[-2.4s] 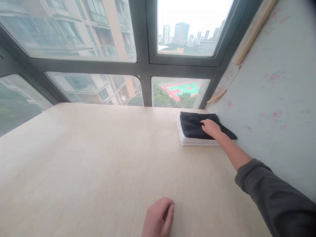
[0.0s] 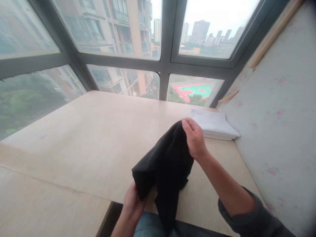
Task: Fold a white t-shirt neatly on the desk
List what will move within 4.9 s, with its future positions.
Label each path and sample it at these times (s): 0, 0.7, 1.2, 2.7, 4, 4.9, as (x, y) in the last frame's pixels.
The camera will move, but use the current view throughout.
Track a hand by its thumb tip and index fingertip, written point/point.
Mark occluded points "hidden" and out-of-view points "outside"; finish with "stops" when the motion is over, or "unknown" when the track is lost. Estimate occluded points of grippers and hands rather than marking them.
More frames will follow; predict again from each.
black t-shirt: (165, 168) (161, 147) (157, 169) (109, 128) (114, 133) (117, 136)
left hand: (144, 175)/(148, 174) (151, 161)/(140, 149) (150, 159)/(150, 156) unknown
right hand: (183, 121)/(180, 126) (184, 108)/(179, 117) (159, 153)/(159, 155) (108, 70)/(105, 75) (210, 138)/(206, 138) (217, 118)/(214, 119)

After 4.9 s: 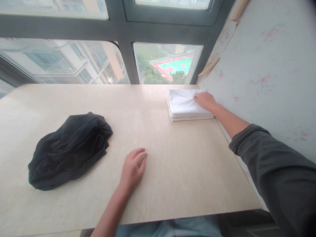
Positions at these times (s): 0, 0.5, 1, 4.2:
white t-shirt with black lettering: (188, 103) (201, 82) (208, 86) (17, 158)
left hand: (144, 159)/(147, 155) (144, 157)/(147, 155) (144, 158)/(147, 156) outside
right hand: (196, 98)/(194, 99) (223, 56)/(220, 57) outside outside

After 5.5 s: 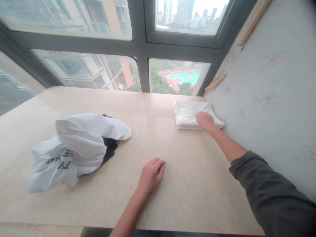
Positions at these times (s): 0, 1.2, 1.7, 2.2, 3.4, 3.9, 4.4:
cream t-shirt: (194, 113) (182, 187) hidden hidden (150, 167) (110, 159) (73, 151)

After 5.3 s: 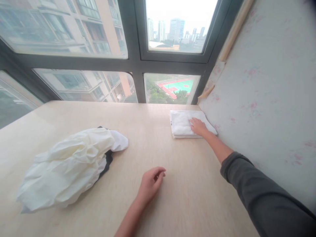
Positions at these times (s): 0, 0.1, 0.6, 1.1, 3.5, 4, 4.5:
white t-shirt with small logo: (190, 123) (190, 123) (190, 123) (190, 124) (167, 183) (150, 197) (149, 165)
right hand: (193, 126)/(189, 121) (191, 125)/(189, 122) (191, 125)/(190, 123) (193, 123)/(191, 124) (175, 100)/(172, 91) (156, 172)/(152, 165) (204, 84)/(204, 80)

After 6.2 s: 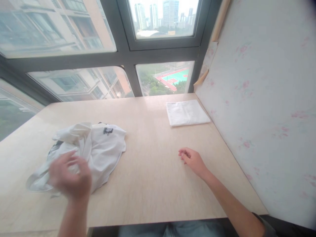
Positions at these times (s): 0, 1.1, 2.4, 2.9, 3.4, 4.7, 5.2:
plain white t-shirt: (188, 113) (185, 114) (149, 148) (91, 201) (129, 176) hidden hidden
left hand: (88, 159)/(84, 155) (160, 148)/(162, 148) unknown
right hand: (182, 154)/(179, 153) (187, 120)/(185, 119) (164, 56)/(170, 73) (136, 99)/(155, 112) (214, 43)/(211, 61) (196, 146)/(193, 145) (196, 148)/(192, 146)

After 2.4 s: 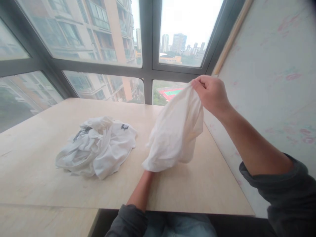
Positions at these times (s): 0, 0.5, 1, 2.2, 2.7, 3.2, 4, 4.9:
plain white t-shirt: (175, 132) (155, 145) (174, 136) hidden hidden (101, 141) stops
right hand: (192, 82)/(191, 90) (173, 101)/(181, 111) (217, 79)/(215, 88) (197, 151)/(194, 151) (197, 152)/(193, 151) (197, 152)/(193, 151) (176, 154)/(177, 160) (176, 153)/(176, 160)

